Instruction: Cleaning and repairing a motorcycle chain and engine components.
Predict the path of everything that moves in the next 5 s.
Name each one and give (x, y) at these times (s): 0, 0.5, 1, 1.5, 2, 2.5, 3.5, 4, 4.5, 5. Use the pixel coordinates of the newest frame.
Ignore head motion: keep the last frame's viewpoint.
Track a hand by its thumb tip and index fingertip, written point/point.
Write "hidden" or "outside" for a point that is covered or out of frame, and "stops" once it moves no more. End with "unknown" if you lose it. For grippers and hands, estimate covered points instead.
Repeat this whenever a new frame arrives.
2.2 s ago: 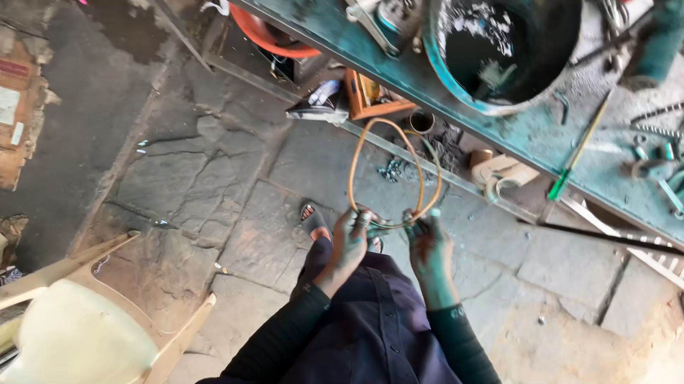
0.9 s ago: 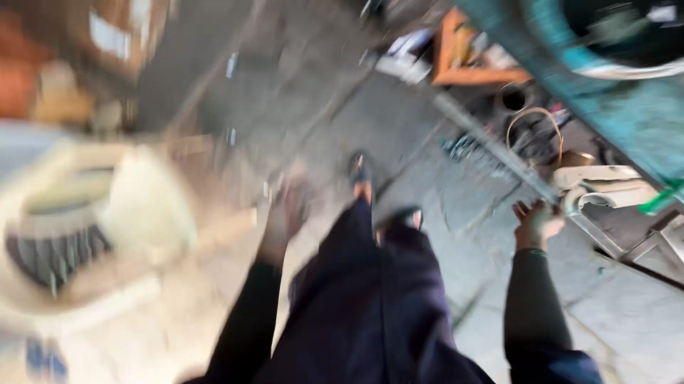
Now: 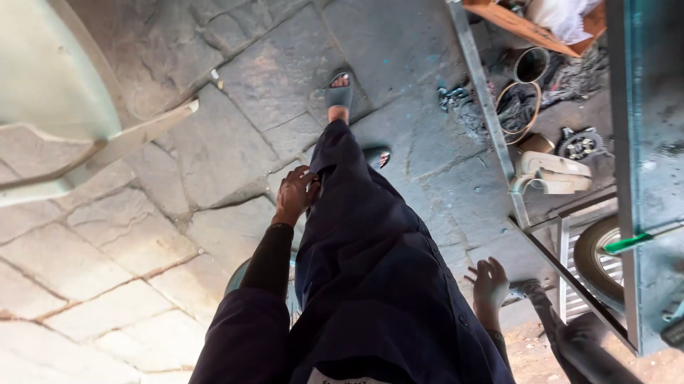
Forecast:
teal cleaning rag: hidden hidden hidden hidden hidden hidden (444, 143) (444, 204) (427, 151) (447, 138)
left hand: (317, 184)/(316, 177) (307, 179)/(301, 169) (334, 158)/(324, 148) (352, 153)/(340, 143) (348, 159)/(333, 147) (523, 192)/(518, 172) (490, 149)/(500, 150) (466, 199)/(460, 186) (454, 170)/(451, 167) (423, 134)/(432, 136)
right hand: (481, 263)/(488, 257) (500, 263)/(497, 260) (478, 299)/(481, 289) (496, 282)/(501, 279) (611, 301)/(614, 296) outside (463, 165)/(462, 151) (465, 192)/(451, 171) (501, 208)/(484, 186) (510, 153)/(526, 112)

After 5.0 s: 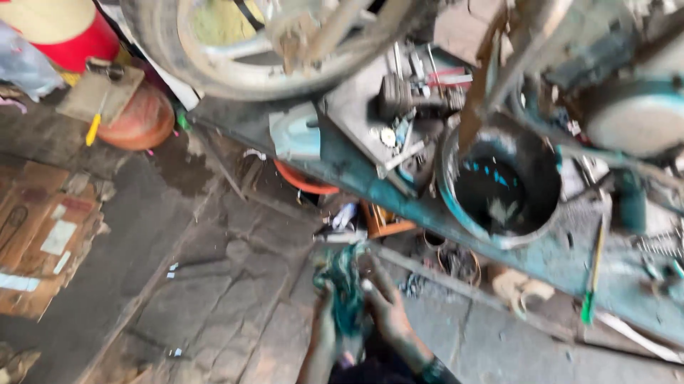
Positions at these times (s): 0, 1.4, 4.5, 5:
teal cleaning rag: (342, 288) (199, 299) (326, 199) (386, 320)
left hand: (336, 291)/(344, 287) (218, 289)/(216, 302) unknown
right hand: (368, 281)/(366, 252) (406, 136)/(406, 126) (303, 233)/(319, 194) (396, 304)/(397, 302)

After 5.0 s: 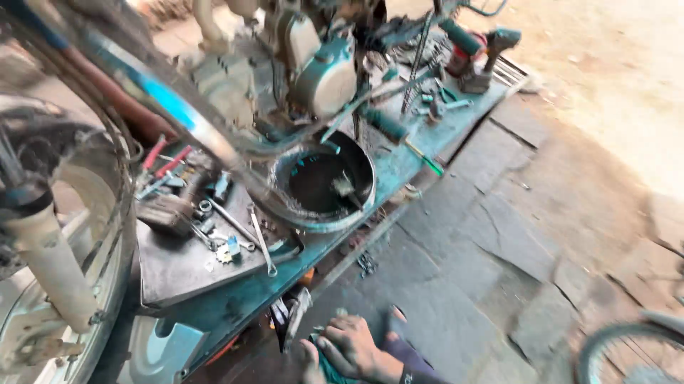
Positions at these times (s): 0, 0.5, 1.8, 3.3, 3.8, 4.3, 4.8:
teal cleaning rag: (331, 363) (414, 293) (470, 241) (522, 170) (422, 189) (463, 198) (417, 213)
right hand: (320, 345)/(322, 341) (431, 262)/(418, 268) (466, 241)/(463, 239) (538, 161)/(519, 154) (504, 184)/(482, 201) (445, 184)/(448, 168) (435, 244)/(420, 229)

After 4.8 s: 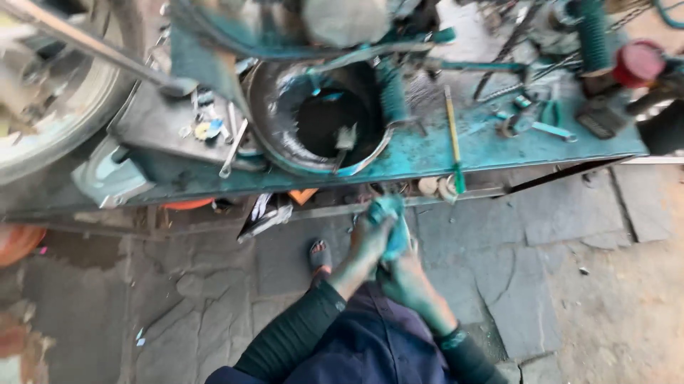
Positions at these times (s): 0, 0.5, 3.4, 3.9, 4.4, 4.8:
teal cleaning rag: (390, 226) (368, 248) hidden hidden (348, 383) (341, 311)
round metal basin with brush: (318, 115) (318, 115) (332, 183) (312, 183) (326, 234) (326, 234)
left hand: (391, 215)/(385, 208) (351, 227)/(370, 225) unknown
right hand: (377, 269)/(374, 244) (435, 206)/(392, 183) (383, 220)/(380, 228) (353, 201)/(351, 208) (343, 352)/(336, 338) (369, 372)/(353, 355)

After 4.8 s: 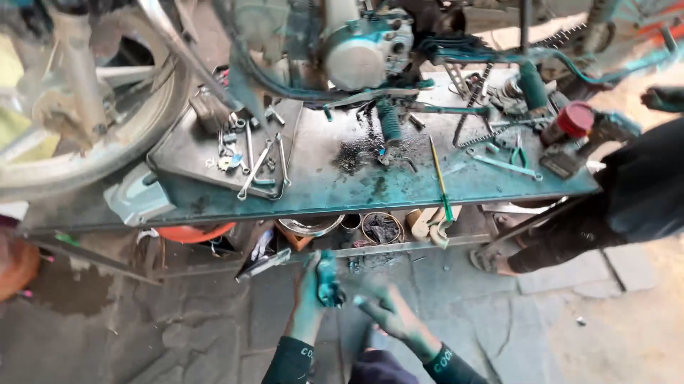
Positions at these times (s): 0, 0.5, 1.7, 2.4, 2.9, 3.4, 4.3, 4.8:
teal cleaning rag: (328, 281) (457, 252) (360, 10) (384, 5) outside (377, 33) (325, 49) outside
left hand: (315, 264)/(322, 267) (455, 254)/(473, 281) (183, 158)/(197, 146) unknown
right hand: (351, 308)/(338, 300) (434, 249)/(427, 246) (376, 19)/(372, 4) (398, 12)/outside outside (390, 64)/(378, 25) (350, 64)/(326, 54) (376, 14)/outside

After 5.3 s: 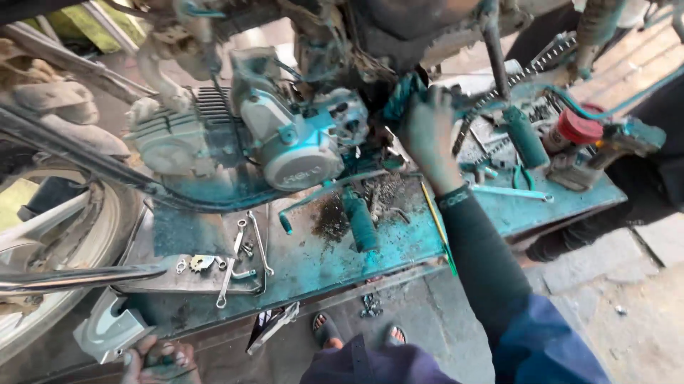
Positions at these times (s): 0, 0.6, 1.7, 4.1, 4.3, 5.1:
teal cleaning rag: (404, 98) (392, 110) (287, 342) hidden (370, 328) (464, 217)
small metal sprocket: (198, 263) (198, 263) (198, 263) (528, 280) (541, 198) (462, 141)
motorcycle drive chain: (481, 112) (481, 112) (481, 112) (481, 112) (481, 112) (496, 94)
left hand: (125, 358)/(153, 350) (233, 312)/(255, 303) (241, 381)/(258, 362) unknown
right hand: (411, 114)/(413, 99) (385, 124)/(381, 118) (302, 315)/(281, 319) (513, 280)/(514, 268) (538, 208)/(537, 199) (457, 147)/(455, 138)

